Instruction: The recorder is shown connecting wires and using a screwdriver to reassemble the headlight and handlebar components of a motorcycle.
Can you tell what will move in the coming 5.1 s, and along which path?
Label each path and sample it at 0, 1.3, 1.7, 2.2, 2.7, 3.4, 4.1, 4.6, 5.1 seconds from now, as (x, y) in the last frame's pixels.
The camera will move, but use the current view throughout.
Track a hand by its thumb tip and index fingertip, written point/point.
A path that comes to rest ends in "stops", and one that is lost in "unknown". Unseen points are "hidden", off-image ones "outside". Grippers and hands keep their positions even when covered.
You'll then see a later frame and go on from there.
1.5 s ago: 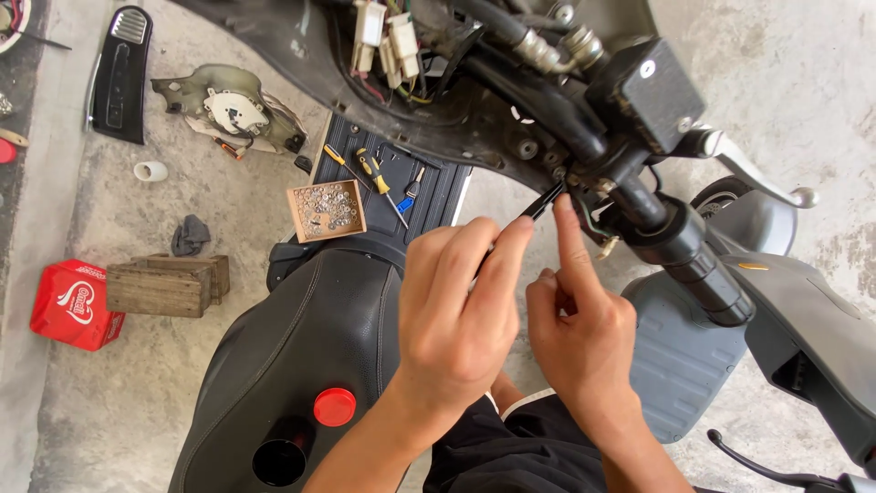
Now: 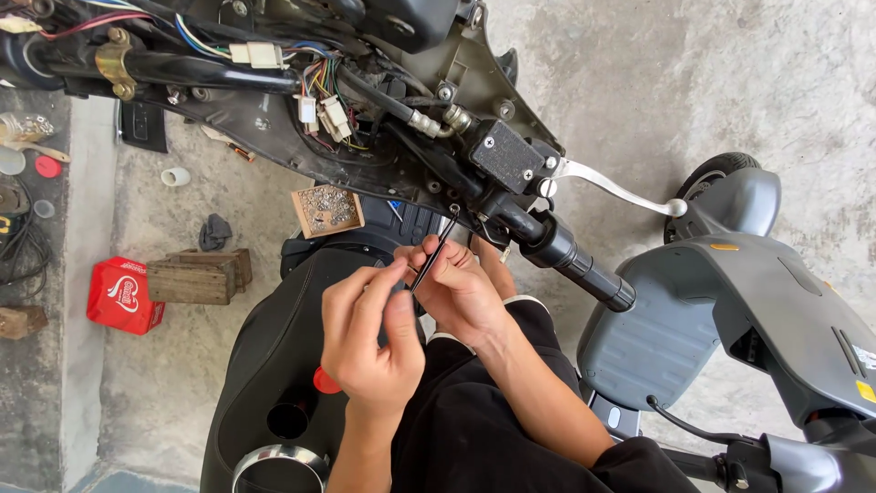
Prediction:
black tweezers: (431, 257) (435, 256) (430, 262) (429, 258) (433, 257) (432, 268) (448, 269) (575, 247) (523, 226)
left hand: (402, 285)/(394, 264) (420, 212)/(408, 199) (445, 191)/(444, 173) (446, 193)/(453, 175) (450, 196)/(457, 178) (456, 216)/(466, 191) (448, 207)/(461, 188) (449, 201)/(445, 196) (401, 226)/(395, 203)
right hand: (436, 260)/(430, 256) (440, 248)/(437, 248) (440, 246)/(433, 241) (442, 240)/(424, 233) (445, 240)/(424, 231) (447, 241)/(424, 233) (452, 292)/(438, 293) (542, 248)/(551, 227) (445, 202)/(418, 178)

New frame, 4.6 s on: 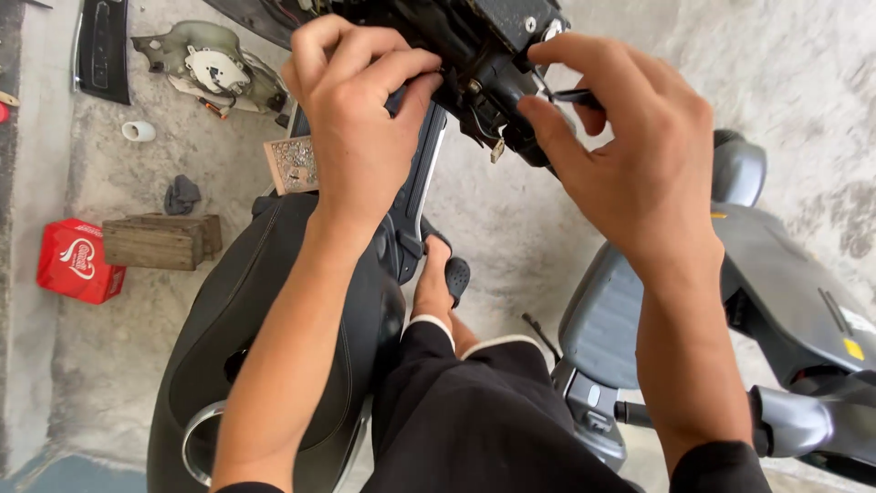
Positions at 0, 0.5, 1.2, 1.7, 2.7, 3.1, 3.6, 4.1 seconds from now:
black tweezers: (575, 96) (516, 94) (457, 91) (481, 90) (485, 99) (501, 105) stops
left hand: (434, 78)/(430, 65) (383, 122)/(377, 98) (347, 62)/(380, 52) (354, 63)/(384, 50) (358, 58)/(382, 42) (356, 56)/(381, 39) (357, 56)/(381, 43) (351, 55)/(374, 38)
right hand: (538, 108)/(549, 65) (430, 72)/(399, 35) (445, 88)/(433, 60) (467, 79)/(457, 57) (482, 69)/(466, 50) (499, 70)/(479, 46) (501, 69)/(479, 45) (493, 67)/(467, 46)

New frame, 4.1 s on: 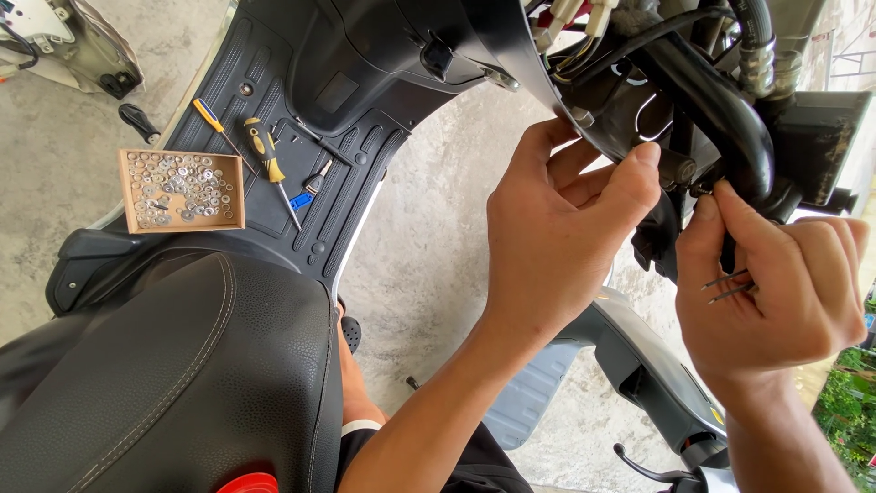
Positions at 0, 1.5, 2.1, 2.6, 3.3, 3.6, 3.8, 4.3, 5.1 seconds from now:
black tweezers: (732, 283) (716, 237) (733, 265) (796, 391) outside hidden hidden hidden hidden
large yellow and black screwdriver: (274, 170) (274, 170) (274, 170) (274, 170) (274, 170) (274, 170) (257, 150) (211, 178) hidden
left hand: (648, 159)/(617, 126) (636, 142)/(605, 116) (634, 149)/(605, 114) (538, 367)/(515, 301) outside unknown
right hand: (722, 232)/(722, 202) (691, 211)/(705, 186) (696, 210)/(707, 184) (721, 370)/(676, 306) (292, 172)/(302, 166) (272, 173)/(297, 153) (267, 166)/(288, 157) (251, 213)/(257, 187) (486, 242)/(422, 159)

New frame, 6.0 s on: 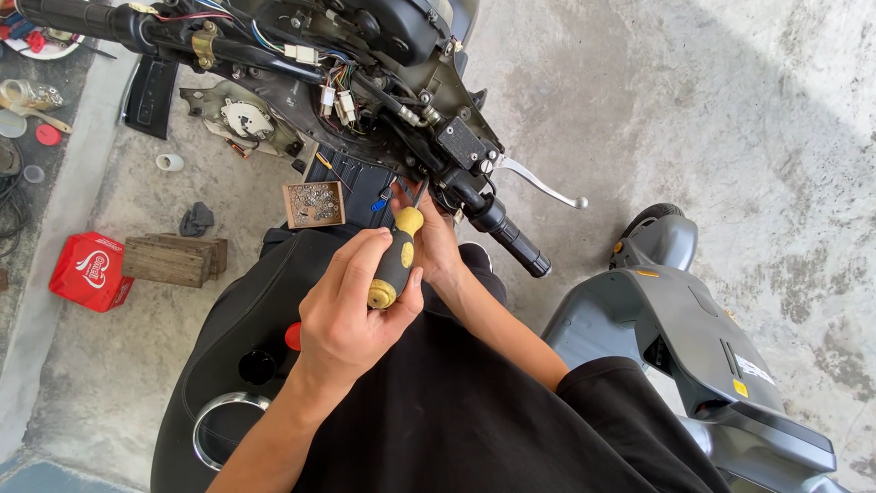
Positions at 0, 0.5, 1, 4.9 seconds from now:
large yellow and black screwdriver: (408, 222) (422, 197) (468, 133) hidden
left hand: (414, 265)/(380, 231) (423, 255)/(392, 218) (450, 229)/(427, 188) unknown

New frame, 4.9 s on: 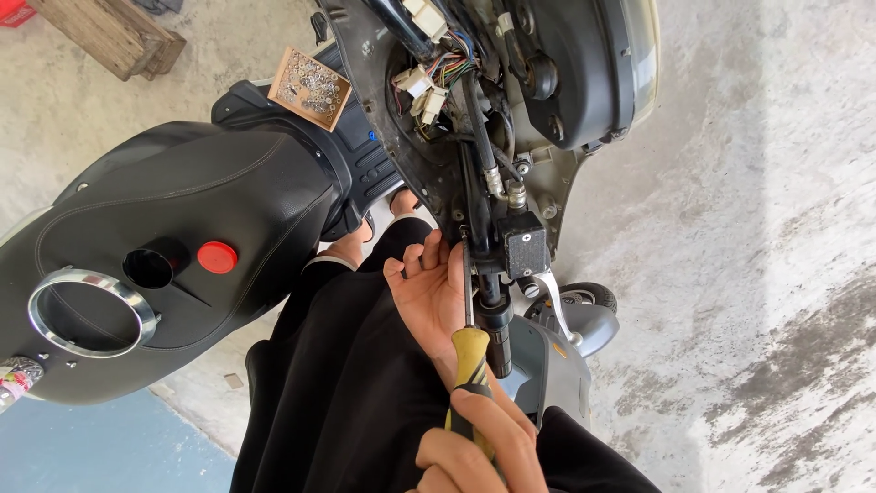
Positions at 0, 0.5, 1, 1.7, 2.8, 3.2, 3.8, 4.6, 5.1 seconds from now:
large yellow and black screwdriver: hidden hidden hidden hidden hidden hidden (305, 274) (432, 274) hidden
right hand: (465, 246)/(447, 239) (464, 244)/(446, 241) (459, 245)/(441, 239) (443, 218)/(441, 189) (445, 202)/(443, 170) (449, 204)/(453, 172) (456, 341)/(452, 326) (482, 316)/(492, 257) (501, 305)/(493, 252)

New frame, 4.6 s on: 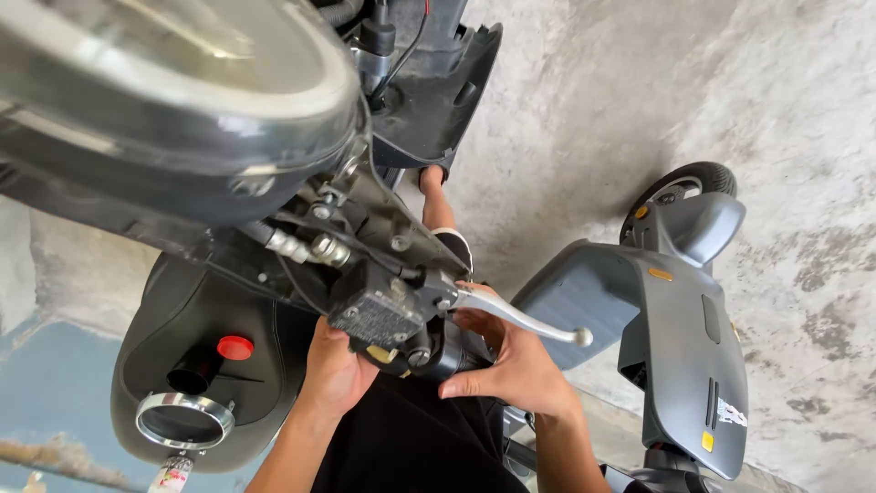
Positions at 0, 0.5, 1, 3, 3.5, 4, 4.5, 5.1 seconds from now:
large yellow and black screwdriver: (381, 353) hidden hidden (358, 297) (378, 304) (348, 305) (303, 325) (272, 341)
left hand: (353, 312)/(378, 290) (332, 389)/(341, 373) (302, 447)/(314, 425) (381, 331)/(401, 297) (391, 338)/(412, 303) (375, 333)/(399, 299) (341, 333)/(360, 310) (323, 356)/(328, 349)
right hand: (448, 385)/(454, 296) (475, 356)/(463, 282) (484, 349)/(466, 290) unknown

